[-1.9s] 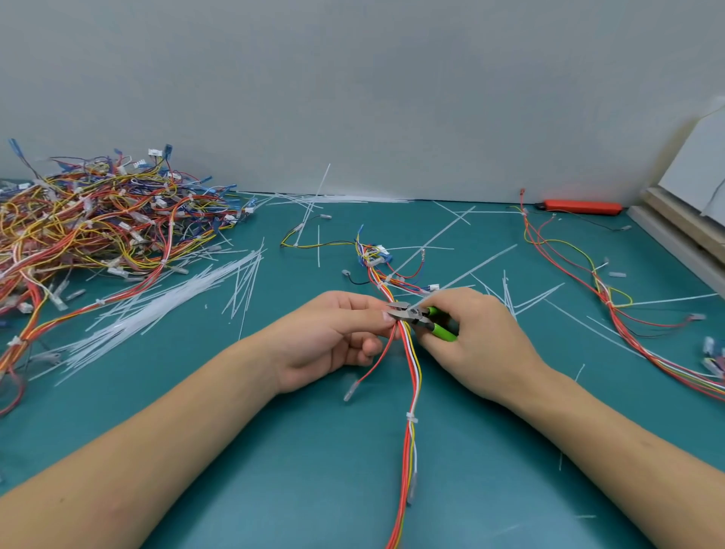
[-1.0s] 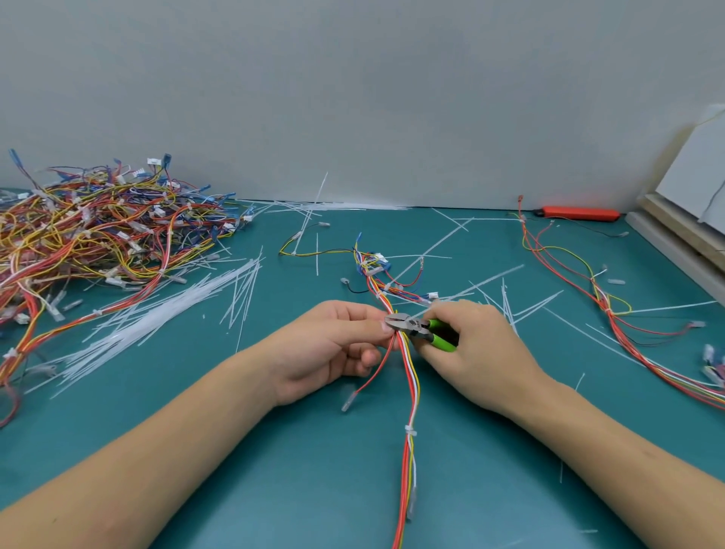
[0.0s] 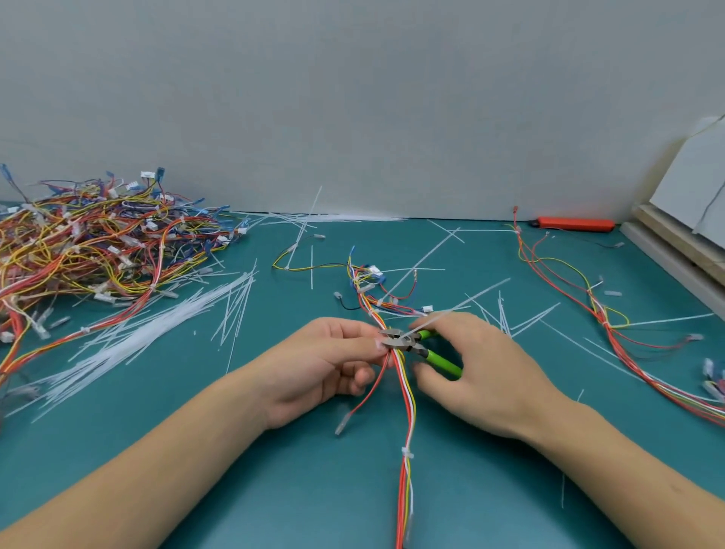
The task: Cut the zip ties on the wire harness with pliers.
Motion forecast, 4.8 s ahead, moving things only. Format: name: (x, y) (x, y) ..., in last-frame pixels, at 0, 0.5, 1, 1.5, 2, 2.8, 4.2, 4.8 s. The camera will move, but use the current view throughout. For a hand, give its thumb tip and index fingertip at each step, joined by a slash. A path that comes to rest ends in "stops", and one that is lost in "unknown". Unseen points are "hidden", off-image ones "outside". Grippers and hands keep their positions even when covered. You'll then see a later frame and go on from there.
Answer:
right hand: (419, 366)/(408, 338) (430, 363)/(423, 341) (426, 362)/(448, 365) (413, 358)/(424, 354) (419, 358)/(423, 356) (425, 358)/(440, 363) (423, 357)/(418, 340) (413, 355)/(414, 341)

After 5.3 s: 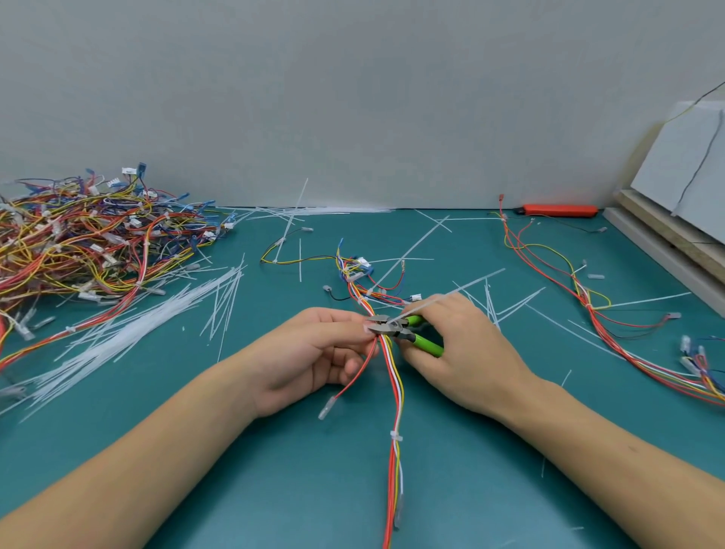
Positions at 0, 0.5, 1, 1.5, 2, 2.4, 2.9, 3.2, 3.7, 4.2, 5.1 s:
right hand: (403, 344)/(400, 324) (402, 346)/(408, 338) (407, 348)/(405, 335) (406, 346)/(402, 342) (409, 347)/(405, 343) (412, 344)/(435, 352) (408, 345)/(404, 329) (411, 345)/(421, 349) (405, 347)/(401, 337) (415, 344)/(424, 346) (410, 344)/(402, 328)

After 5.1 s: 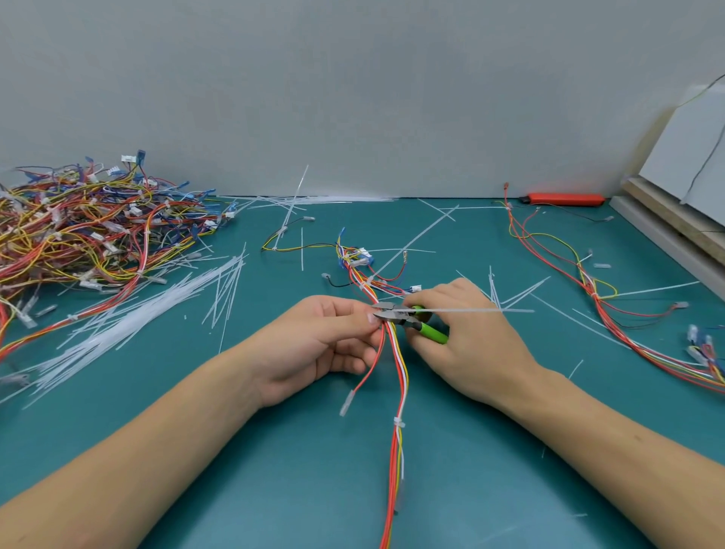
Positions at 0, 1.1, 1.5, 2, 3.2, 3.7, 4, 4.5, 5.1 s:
right hand: (414, 333)/(405, 317) (414, 333)/(407, 325) (410, 328)/(426, 340) (412, 330)/(412, 333) (415, 330)/(438, 338) (415, 335)/(402, 312) (415, 334)/(404, 318) (410, 335)/(413, 333) (418, 334)/(441, 340)

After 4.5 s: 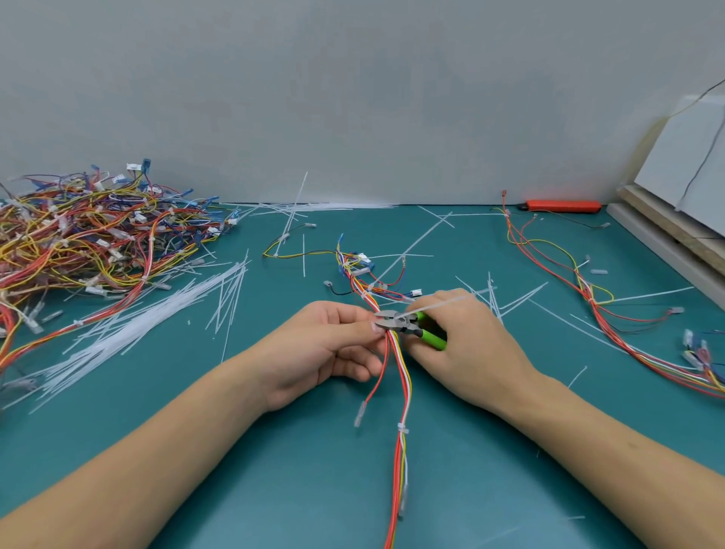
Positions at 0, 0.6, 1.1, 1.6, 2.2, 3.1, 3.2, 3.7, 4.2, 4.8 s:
right hand: (410, 340)/(413, 338) (419, 339)/(441, 345) (415, 337)/(399, 318) (415, 337)/(425, 344) (415, 339)/(397, 322) (418, 339)/(413, 340) (417, 338)/(401, 323) (415, 337)/(404, 331) stops

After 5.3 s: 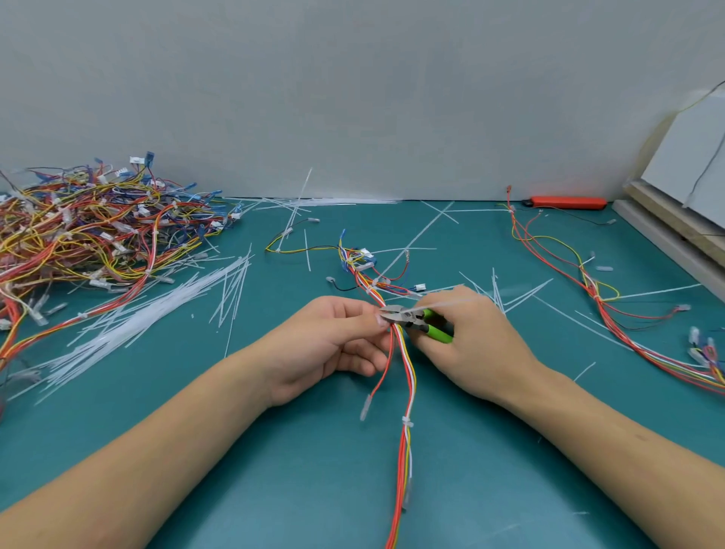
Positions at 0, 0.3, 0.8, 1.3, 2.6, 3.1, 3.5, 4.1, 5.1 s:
right hand: (419, 330)/(426, 340) (415, 331)/(409, 320) (423, 331)/(444, 342) (419, 326)/(431, 336) (414, 327)/(421, 330) (418, 328)/(435, 338) (419, 329)/(442, 338) (420, 329)/(431, 339) (418, 328)/(435, 336)

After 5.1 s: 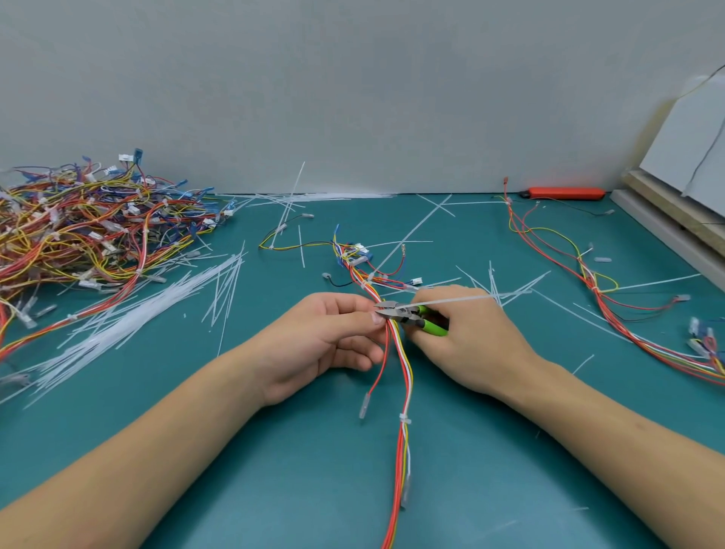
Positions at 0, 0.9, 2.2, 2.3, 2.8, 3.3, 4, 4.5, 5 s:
right hand: (413, 324)/(431, 331) (408, 325)/(409, 325) (412, 327)/(417, 330) (413, 326)/(419, 332) (418, 324)/(439, 333) (405, 326)/(415, 331) (411, 324)/(431, 333) (404, 323)/(413, 331) (404, 322)/(428, 335)

